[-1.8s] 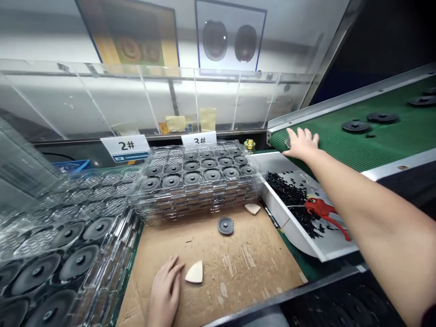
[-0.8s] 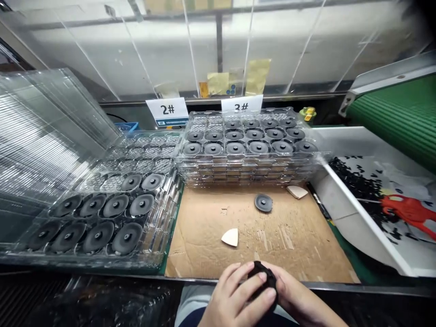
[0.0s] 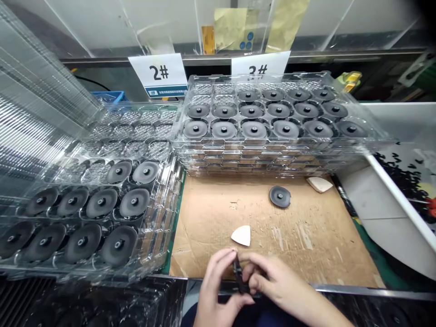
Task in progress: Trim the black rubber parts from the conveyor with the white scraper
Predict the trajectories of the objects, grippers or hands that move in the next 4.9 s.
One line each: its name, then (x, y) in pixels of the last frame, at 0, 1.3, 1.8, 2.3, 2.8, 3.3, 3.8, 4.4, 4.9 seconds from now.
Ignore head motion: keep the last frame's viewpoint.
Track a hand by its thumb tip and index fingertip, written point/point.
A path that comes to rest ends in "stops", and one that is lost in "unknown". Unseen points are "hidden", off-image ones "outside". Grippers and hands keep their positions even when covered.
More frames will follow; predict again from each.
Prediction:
black rubber disc: (240, 275) (234, 265) (245, 277) (256, 290) (247, 272) (238, 263) (239, 263) (247, 280) (254, 290)
white triangular scraper: (242, 236) (246, 295) (254, 249) (248, 248) (256, 246) (254, 262) (251, 296) (250, 264) (255, 245)
left hand: (247, 297)/(233, 254) (240, 273)/(230, 236) unknown
right hand: (242, 279)/(232, 264) (244, 288)/(227, 284) (278, 270)/(254, 261) (266, 262)/(243, 250) (257, 253)/(248, 237) (249, 258)/(241, 255) (249, 285)/(231, 287) (276, 279)/(251, 279) (267, 247)/(250, 246)

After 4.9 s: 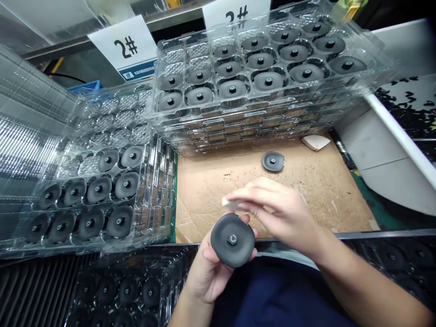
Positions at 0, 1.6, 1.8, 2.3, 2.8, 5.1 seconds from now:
black rubber disc: (232, 240) hidden (224, 238) (230, 232) (221, 228) hidden
white triangular scraper: (231, 203) hidden (244, 243) (260, 222) (214, 251) (205, 246)
right hand: (242, 202)/(226, 204) (239, 248)/(218, 254) (250, 236)/(235, 237) (257, 223)/(243, 212) (227, 247)/(208, 246) (233, 247)/(211, 249)

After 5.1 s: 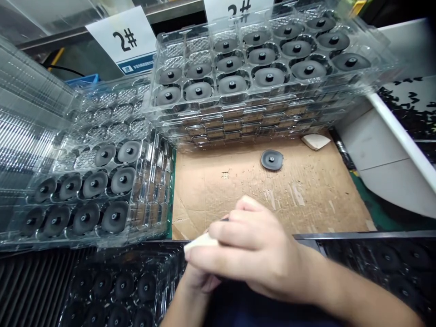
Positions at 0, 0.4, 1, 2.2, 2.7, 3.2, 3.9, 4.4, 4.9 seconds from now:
black rubber disc: hidden (221, 231) (216, 221) (215, 231) (229, 232) (219, 240) (217, 220) (224, 234) (223, 234)
white triangular scraper: (199, 243) (209, 213) (246, 205) (248, 214) (223, 215) (194, 214) (211, 244) (239, 231) (205, 219)
right hand: (227, 244)/(206, 247) (227, 217)/(211, 219) (244, 206)/(231, 194) (248, 211)/(240, 207) (234, 220)/(217, 222) (225, 215)/(204, 213) (220, 242)/(203, 240) (244, 230)/(227, 234) (234, 219)/(213, 224)

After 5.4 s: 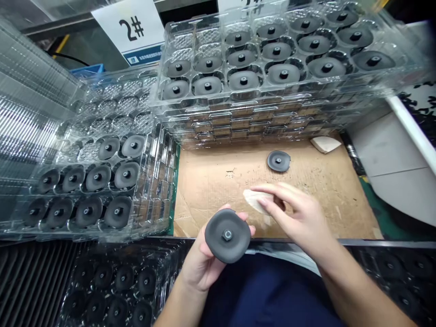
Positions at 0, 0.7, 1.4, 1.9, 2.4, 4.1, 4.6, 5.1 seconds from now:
black rubber disc: (228, 235) (223, 225) (219, 216) (225, 226) (231, 257) (232, 218) (236, 230) (235, 250)
white triangular scraper: (257, 200) (198, 225) (201, 229) (241, 234) (210, 240) (213, 230) (252, 232) (207, 237)
right hand: (255, 206)/(242, 202) (230, 225)/(209, 222) (232, 241)/(212, 231) (242, 231)/(228, 234) (235, 230)/(213, 235) (242, 251)/(220, 242) (259, 231)/(241, 228) (240, 239)/(211, 243)

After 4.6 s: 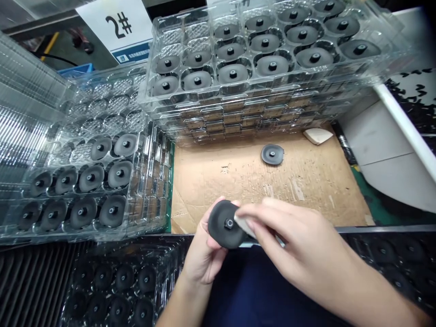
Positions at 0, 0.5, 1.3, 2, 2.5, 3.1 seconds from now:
black rubber disc: (228, 223) (228, 243) (218, 236) outside outside outside
white triangular scraper: (245, 224) (199, 231) (234, 199) stops
left hand: (221, 239)/(222, 201) (216, 238)/(236, 216) (189, 235)/(224, 210) outside/(204, 309) unknown
right hand: (249, 222)/(233, 220) (228, 229)/(201, 235) (252, 217)/(239, 217) (292, 311)/(276, 278) unknown

